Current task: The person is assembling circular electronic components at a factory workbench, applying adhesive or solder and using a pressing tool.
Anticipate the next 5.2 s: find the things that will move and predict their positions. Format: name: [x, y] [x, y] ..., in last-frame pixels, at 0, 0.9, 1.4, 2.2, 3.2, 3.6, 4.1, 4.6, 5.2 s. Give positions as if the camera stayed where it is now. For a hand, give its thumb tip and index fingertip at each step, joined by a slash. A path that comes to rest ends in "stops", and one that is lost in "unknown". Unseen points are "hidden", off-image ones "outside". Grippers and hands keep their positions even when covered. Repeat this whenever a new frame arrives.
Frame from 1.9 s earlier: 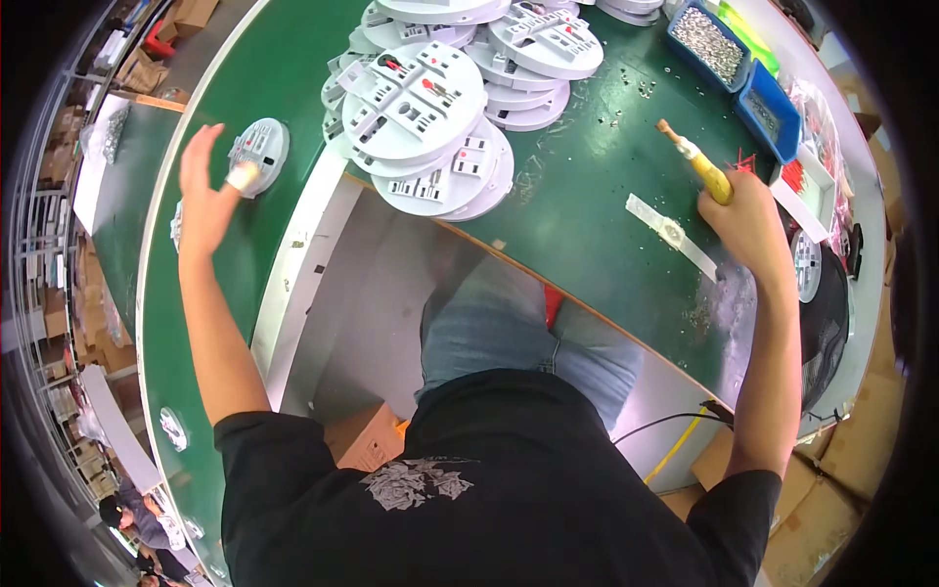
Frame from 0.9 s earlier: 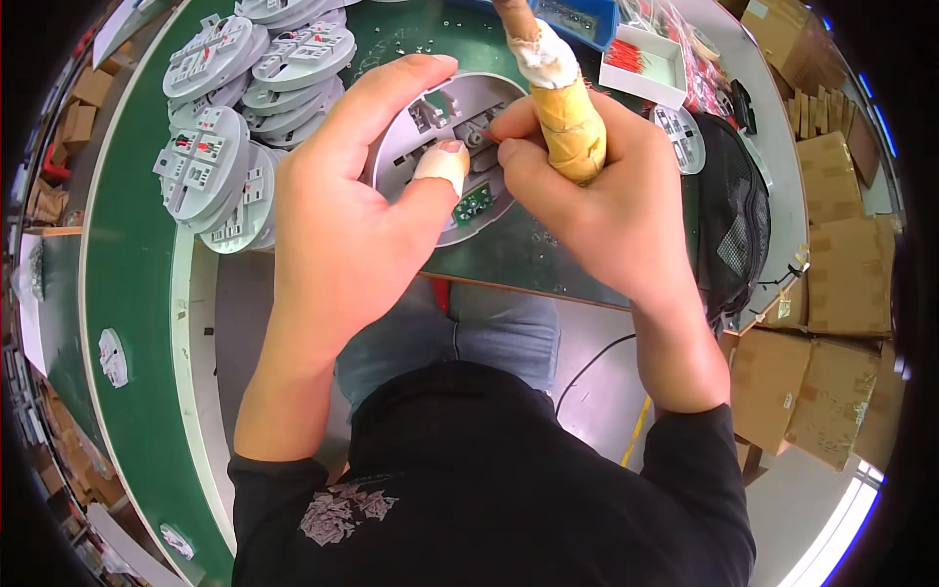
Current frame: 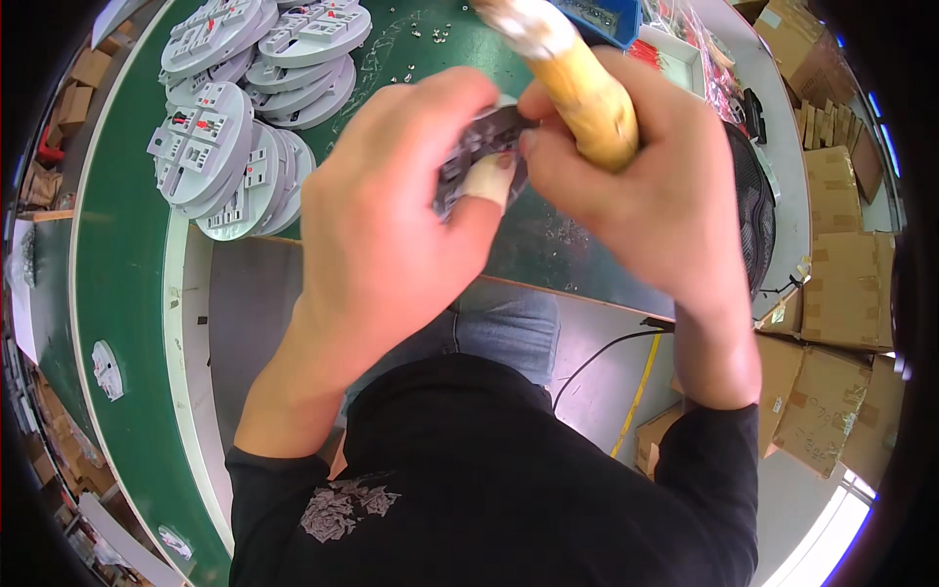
yellow tape-wrapped pressing tool: [587, 97] [535, 1] [611, 51] [649, 83] [604, 108] [602, 134] [599, 172] [620, 147] [613, 197]
round grey plastic housing: [481, 154] [478, 147] [479, 148] [489, 156] [492, 159] [518, 176] [503, 175] [506, 158] [502, 172]
short red wire: hidden [489, 128] [489, 124] hidden [489, 119] [492, 140] [496, 169] [498, 155] [501, 140]
left hand: [483, 166]/[478, 92] [497, 220]/[509, 200] [424, 100]/[439, 80] [508, 210]/[501, 112] [447, 174]/[436, 65] [477, 200]/[443, 67] [429, 161]/[438, 64] [487, 198]/[483, 85] [444, 162]/[460, 75]
right hand: [544, 149]/[545, 119] outside [715, 3]/outside [713, 61]/[655, 36] [559, 98]/[553, 104] [513, 127]/[516, 118] [532, 181]/[520, 157] [535, 179]/[533, 151] [513, 169]/[527, 147]

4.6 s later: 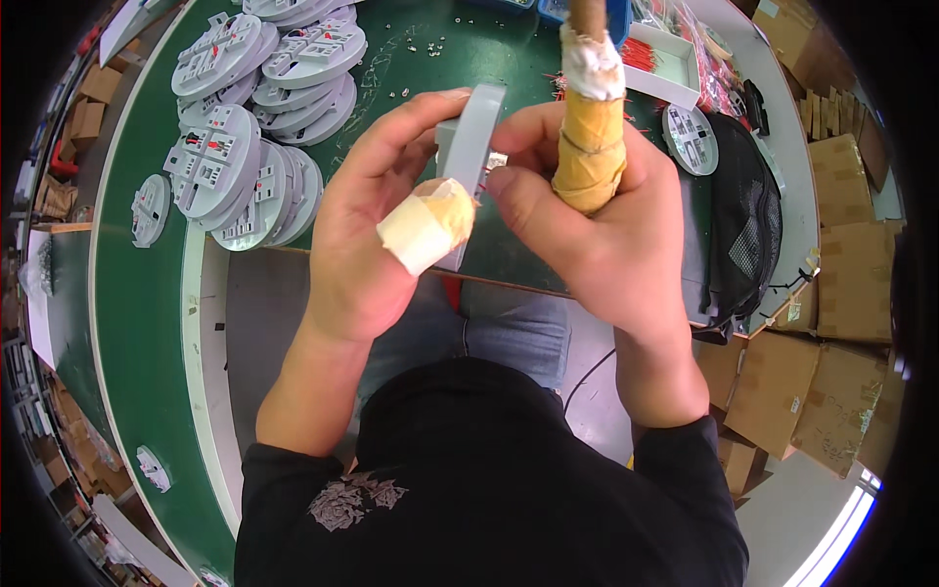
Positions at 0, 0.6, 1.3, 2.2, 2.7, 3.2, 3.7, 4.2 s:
yellow tape-wrapped pressing tool: [590, 139] [589, 189] [480, 224] [566, 103] [640, 45] [720, 101] [642, 113] [620, 117]
round grey plastic housing: [469, 158] [467, 171] [418, 275] [121, 348] [125, 368] [138, 417] stops
round grey plastic housing: [150, 210] [150, 210] [150, 210] [150, 210] [131, 264] [253, 187] [495, 147] [495, 150]
short red wire: hidden hidden hidden hidden hidden hidden [540, 112] [529, 132]
left hand: [461, 197]/[456, 94] [416, 167]/[437, 87] [381, 285]/[407, 234] [107, 349]/[102, 327] [145, 298]/[127, 267] [147, 265]/[126, 211] [506, 147]/[508, 62] [488, 155]/[498, 74]
right hand: [511, 177]/[506, 151] [491, 170]/[502, 148] [440, 273]/[442, 244] [562, 126]/[574, 112] [595, 55]/[599, 57] [704, 42]/[695, 32] [574, 139]/[567, 127] [548, 148]/[543, 135]

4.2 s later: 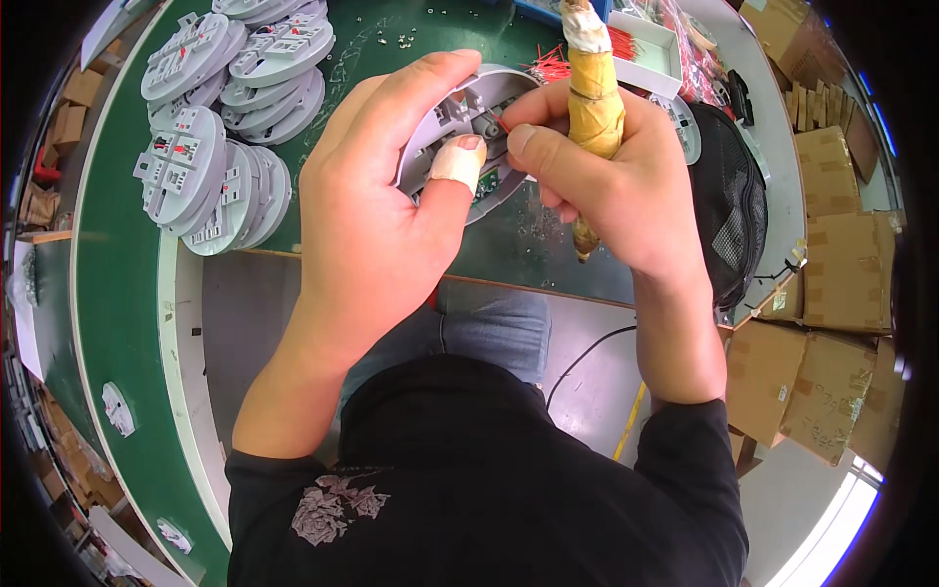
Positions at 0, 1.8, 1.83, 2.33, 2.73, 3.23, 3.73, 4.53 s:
yellow tape-wrapped pressing tool: [594, 106] [701, 66] [692, 58] [466, 3] [492, 7] [576, 36] [598, 50] [623, 86]
round grey plastic housing: [467, 144] [428, 88] [437, 111] [449, 157] stops
short red wire: [500, 123] hidden hidden [453, 130] [450, 128] stops
left hand: [455, 149]/[464, 63] [432, 152]/[434, 102] [446, 166]/[456, 122] [435, 208]/[447, 184] [361, 122]/[350, 85] [413, 102]/[411, 75] [436, 106]/[429, 77] [456, 151]/[453, 86]
right hand: [517, 139]/[513, 127] [644, 34]/[643, 5] [694, 14]/outside outside outside outside outside [750, 42]/[739, 34]

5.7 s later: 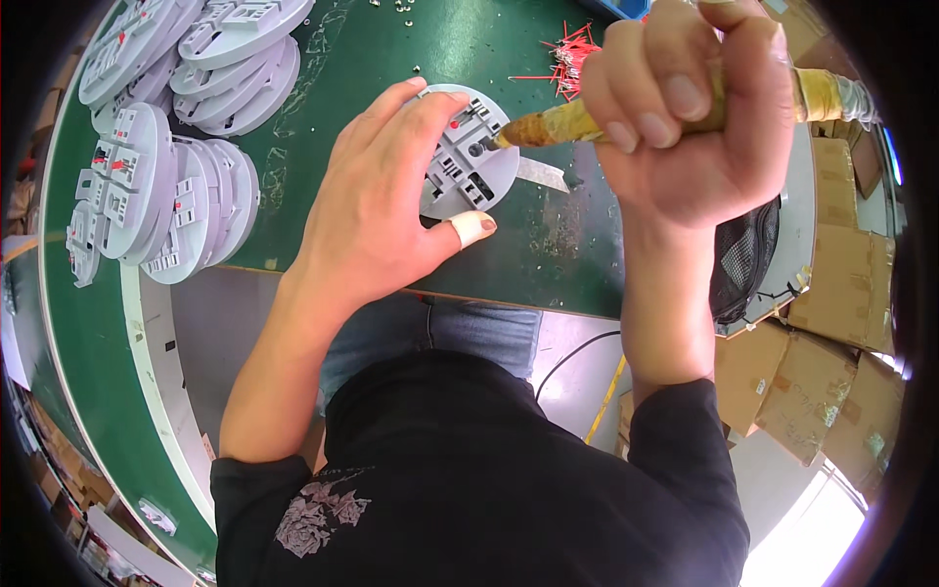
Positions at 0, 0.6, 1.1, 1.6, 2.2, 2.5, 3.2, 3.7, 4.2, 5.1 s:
yellow tape-wrapped pressing tool: [690, 109] [622, 50] [683, 111] [652, 188] [587, 219] [594, 215] [629, 289] [561, 271] [548, 52] [736, 48]
round grey plastic housing: [458, 151] [466, 152] [416, 151] [485, 223] [442, 226] [447, 234] [485, 247] [452, 312] [78, 417] [98, 463]
round grey plastic housing: [84, 242] [84, 242] [84, 242] [84, 242] [84, 242] [84, 242] [84, 242] [84, 242] [84, 242] [75, 450]
short red wire: [456, 123] [471, 120] [429, 83] [500, 125] [455, 197] [462, 188] [485, 183] hidden hidden hidden
left hand: [476, 217]/[465, 98] [484, 212]/[465, 102] [435, 204]/[381, 43] [426, 299]/[449, 80] [352, 283]/[374, 96] [403, 304]/[377, 102] [456, 330]/[430, 103] [386, 321]/[434, 254] [75, 433]/[65, 415] [72, 454]/[65, 430]
right hand: [772, 58]/[711, 20] outside/[463, 4] [616, 54]/[597, 53] [522, 173]/[526, 123] [485, 232]/[468, 188] [484, 246]/[485, 193] [501, 243]/[527, 209] [461, 329]/[463, 277] [545, 80]/[560, 59] [657, 32]/[653, 37]

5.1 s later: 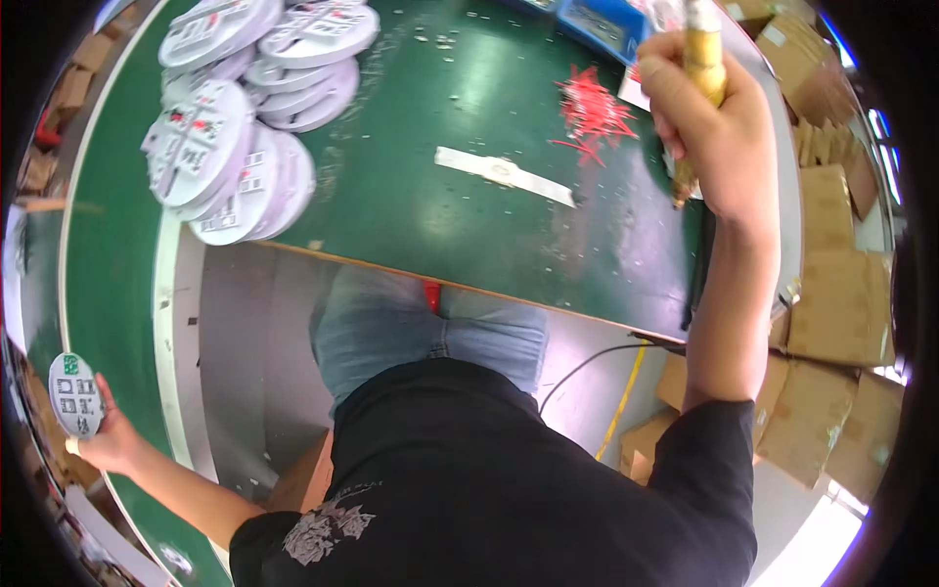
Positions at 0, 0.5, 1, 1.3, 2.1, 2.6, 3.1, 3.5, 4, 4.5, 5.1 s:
yellow tape-wrapped pressing tool: [703, 76] [686, 156] [602, 182] [581, 197] [506, 269] [690, 65] [603, 53] [654, 110] [689, 127] [640, 95] [736, 124]
round grey plastic housing: [95, 419] [129, 469] stops
round grey plastic housing: [75, 395] [401, 186] [479, 194] [478, 192] [469, 208] [496, 145] [484, 165] [484, 165] [489, 166] [489, 169] [493, 159]
short red wire: hidden [551, 126] hidden hidden hidden hidden [492, 139] [492, 139] [492, 141] [491, 143] [510, 139]
left hand: [64, 414]/[61, 390] [351, 189]/[320, 101] [475, 193]/[480, 106] [476, 190]/[493, 114] [478, 187]/[460, 127] [498, 205]/[522, 187] [445, 143]/[448, 114] [460, 149]/[461, 112] [507, 214]/[501, 112] [502, 224]/[501, 128] [516, 215]/[497, 99]
right hand: [642, 70]/[641, 75] [611, 142]/[611, 124] [546, 193]/[562, 161] [550, 195]/[568, 168] [527, 234]/[526, 191] [709, 8]/[695, 0] outside [771, 70]/[741, 31] [777, 95]/[742, 83] [617, 15]/[584, 36] outside/[691, 16]

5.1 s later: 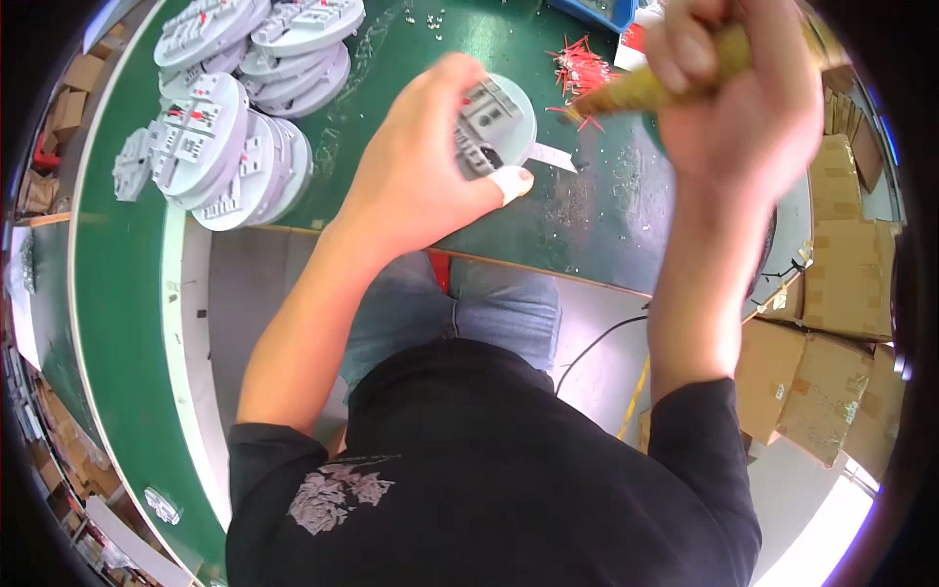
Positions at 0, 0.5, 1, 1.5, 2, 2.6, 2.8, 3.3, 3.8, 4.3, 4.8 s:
yellow tape-wrapped pressing tool: [712, 62] [610, 124] [567, 160] [592, 138] [536, 230] [549, 178] [548, 185] [495, 233] [503, 251] [606, 103] [590, 95]
round grey plastic housing: [484, 129] [471, 160] [462, 158] [482, 164] [462, 150] [453, 227] [420, 226] [396, 203] [389, 205] [102, 318] hidden
short red wire: [495, 106] [515, 90] hidden hidden hidden hidden [420, 217] [391, 191] hidden hidden hidden
left hand: [511, 181]/[480, 71] [460, 215]/[428, 73] [440, 221]/[411, 72] [482, 237]/[444, 93] [442, 219]/[435, 97] [407, 238]/[434, 147] [379, 225]/[386, 150] [351, 197]/[341, 138] [352, 237]/[372, 195] [99, 344]/[94, 311] [112, 330]/[94, 313]
right hand: outside [511, 120]/[515, 104] [507, 185]/[509, 163] [511, 174]/[514, 153] [483, 185]/[499, 150] [472, 223]/[481, 188] [482, 225]/[492, 199] [496, 245]/[499, 218] [500, 267]/[512, 244] [590, 133]/[602, 124] [589, 116]/[597, 106]

